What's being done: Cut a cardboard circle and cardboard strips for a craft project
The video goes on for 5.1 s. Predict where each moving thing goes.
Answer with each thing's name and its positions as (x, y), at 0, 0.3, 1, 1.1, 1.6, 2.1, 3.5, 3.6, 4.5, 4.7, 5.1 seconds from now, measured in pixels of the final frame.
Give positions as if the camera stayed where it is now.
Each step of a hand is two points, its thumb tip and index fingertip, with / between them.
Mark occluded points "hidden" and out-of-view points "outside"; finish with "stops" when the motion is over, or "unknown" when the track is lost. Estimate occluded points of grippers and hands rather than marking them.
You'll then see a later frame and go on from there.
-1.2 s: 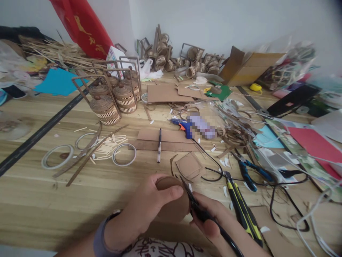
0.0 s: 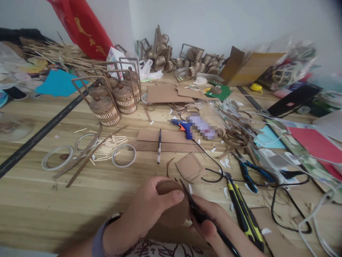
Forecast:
curved cardboard offcut strip: (168, 166) (168, 167) (171, 169) (172, 169) (175, 169) (176, 168) (179, 169) (179, 168) (182, 170) (182, 170) (184, 172)
left hand: (185, 195)/(179, 189) (185, 196)/(181, 191) (185, 196)/(179, 191) (185, 198)/(179, 192) (186, 201)/(180, 194) (181, 195)/(177, 187) (183, 197)/(178, 190) (180, 191)/(174, 184) (181, 195)/(177, 194) (180, 197)/(177, 197) (181, 198)/(180, 198)
right hand: (187, 224)/(184, 222) (188, 225)/(187, 224) (198, 230)/(197, 232) (199, 231)/(200, 232) (187, 235)/(198, 233) (191, 235)/(188, 229) (196, 228)/(199, 234) (195, 228)/(198, 233) (193, 229)/(198, 235) (193, 233)/(200, 236) (188, 241)/(195, 236)

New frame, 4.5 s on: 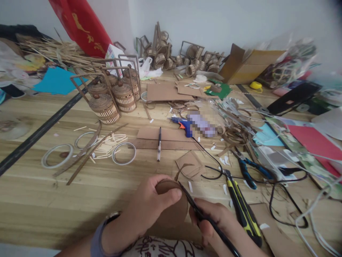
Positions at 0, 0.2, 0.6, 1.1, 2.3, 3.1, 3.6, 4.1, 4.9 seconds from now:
curved cardboard offcut strip: (182, 167) (182, 167) (184, 169) (185, 170) (189, 174) (190, 179) stops
left hand: (181, 192)/(177, 191) (181, 194)/(177, 194) (182, 194)/(180, 194) (183, 198)/(181, 201) (181, 192)/(176, 188) (183, 195)/(178, 188) (184, 197)/(180, 193) (183, 189)/(177, 185) (180, 191)/(171, 189)
right hand: (193, 224)/(198, 230) (193, 228)/(200, 231) (188, 236)/(195, 231) (188, 231)/(203, 232) (201, 225)/(195, 227) (188, 226)/(199, 231) (195, 227)/(201, 232) (197, 228)/(200, 228) (196, 231)/(203, 232)

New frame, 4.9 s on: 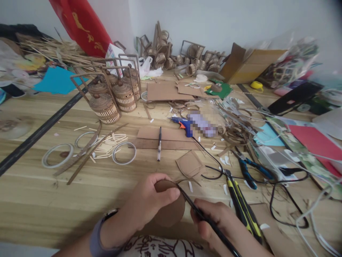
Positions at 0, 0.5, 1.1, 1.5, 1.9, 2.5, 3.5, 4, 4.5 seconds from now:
black scissors: (200, 213) (199, 215) (199, 216) (200, 217) (200, 218) (200, 219) (195, 217) (205, 201) (194, 178)
round cardboard disc: (169, 203) (169, 207) (169, 209) (169, 210) (168, 211) (168, 211) (166, 209) (167, 194) (170, 180)
curved cardboard offcut strip: (189, 180) (189, 183) (189, 184) (190, 184) (189, 185) (189, 186) (187, 190) (173, 214) (173, 214)
left hand: (180, 191)/(171, 189) (181, 198)/(175, 199) (183, 201)/(178, 200) (184, 204)/(173, 203) (182, 204)/(171, 203) (183, 206)/(174, 204) (180, 207)/(170, 207) (174, 179)/(171, 182) (158, 157)/(174, 161)
right hand: (197, 231)/(203, 232) (198, 234)/(198, 234) (188, 235)/(198, 237) (192, 237)/(203, 239) (189, 240)/(200, 239) (200, 242)/(204, 237) (191, 236)/(203, 235) (197, 209)/(191, 208) (178, 175)/(181, 171)

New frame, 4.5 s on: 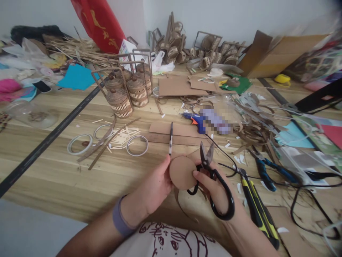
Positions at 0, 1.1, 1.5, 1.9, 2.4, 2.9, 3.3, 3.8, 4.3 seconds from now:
black scissors: (208, 173) (203, 193) (203, 192) (214, 202) (266, 227) (288, 206) (324, 219) (248, 190) (218, 159)
round cardboard disc: (183, 173) (145, 171) stops
cardboard piece with traced circle: (198, 158) (198, 158) (198, 158) (198, 158) (198, 158) (198, 158) (203, 161) (197, 164) (188, 154)
curved cardboard offcut strip: (181, 204) (181, 204) (181, 204) (181, 204) (221, 196) (246, 210) (211, 197) stops
left hand: (172, 150)/(187, 156) (150, 184)/(146, 162) (155, 197)/(157, 186) (168, 208)/(172, 196) (180, 206)/(188, 194) (183, 195)/(187, 189) (203, 176)/(201, 159) (193, 164)/(191, 162) (179, 151)/(180, 151)
right hand: (192, 169)/(194, 165) (201, 188)/(195, 176) (211, 195)/(201, 184) (217, 201)/(207, 193) (251, 211)/(245, 208) (273, 194)/(271, 190) (299, 197)/(296, 193) (228, 178)/(229, 173) (201, 154)/(204, 148)

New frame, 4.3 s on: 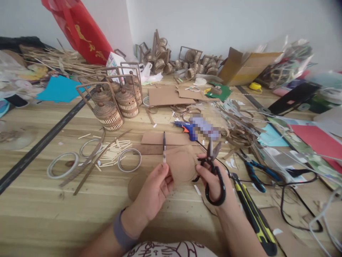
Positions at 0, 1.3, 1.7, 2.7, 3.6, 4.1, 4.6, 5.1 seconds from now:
black scissors: (211, 168) (210, 171) (210, 171) (194, 187) (190, 191) stops
cardboard piece with traced circle: (182, 166) (183, 176) (175, 169) (164, 174) (167, 176) stops
left hand: (173, 165)/(174, 163) (171, 165)/(173, 180) (181, 175)/(177, 170) (166, 172)/(169, 173) (168, 172)/(172, 179) (169, 172)/(176, 183) unknown
right hand: (195, 165)/(197, 158) (192, 169)/(195, 163) (197, 168)/(196, 162) (200, 190)/(179, 184) (197, 194)/(180, 196) (197, 193)/(178, 194) (194, 193)/(177, 195) (194, 189)/(178, 196)

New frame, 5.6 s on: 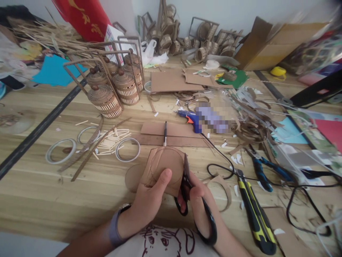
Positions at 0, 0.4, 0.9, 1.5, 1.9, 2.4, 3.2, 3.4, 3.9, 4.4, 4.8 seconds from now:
left hand: (169, 167)/(167, 163) (170, 167)/(167, 161) (170, 168)/(170, 167) (169, 168)/(169, 170) (168, 167)/(168, 168) (168, 167)/(170, 165) (170, 168)/(167, 158) (169, 168)/(169, 161) (168, 168)/(168, 166) stops
right hand: (196, 188)/(170, 185) (195, 189)/(171, 185) (193, 189)/(176, 193) (193, 189)/(178, 192) (193, 189)/(178, 195) (192, 188)/(179, 195) (191, 188)/(180, 197) (190, 187)/(180, 197) (188, 186)/(181, 198) stops

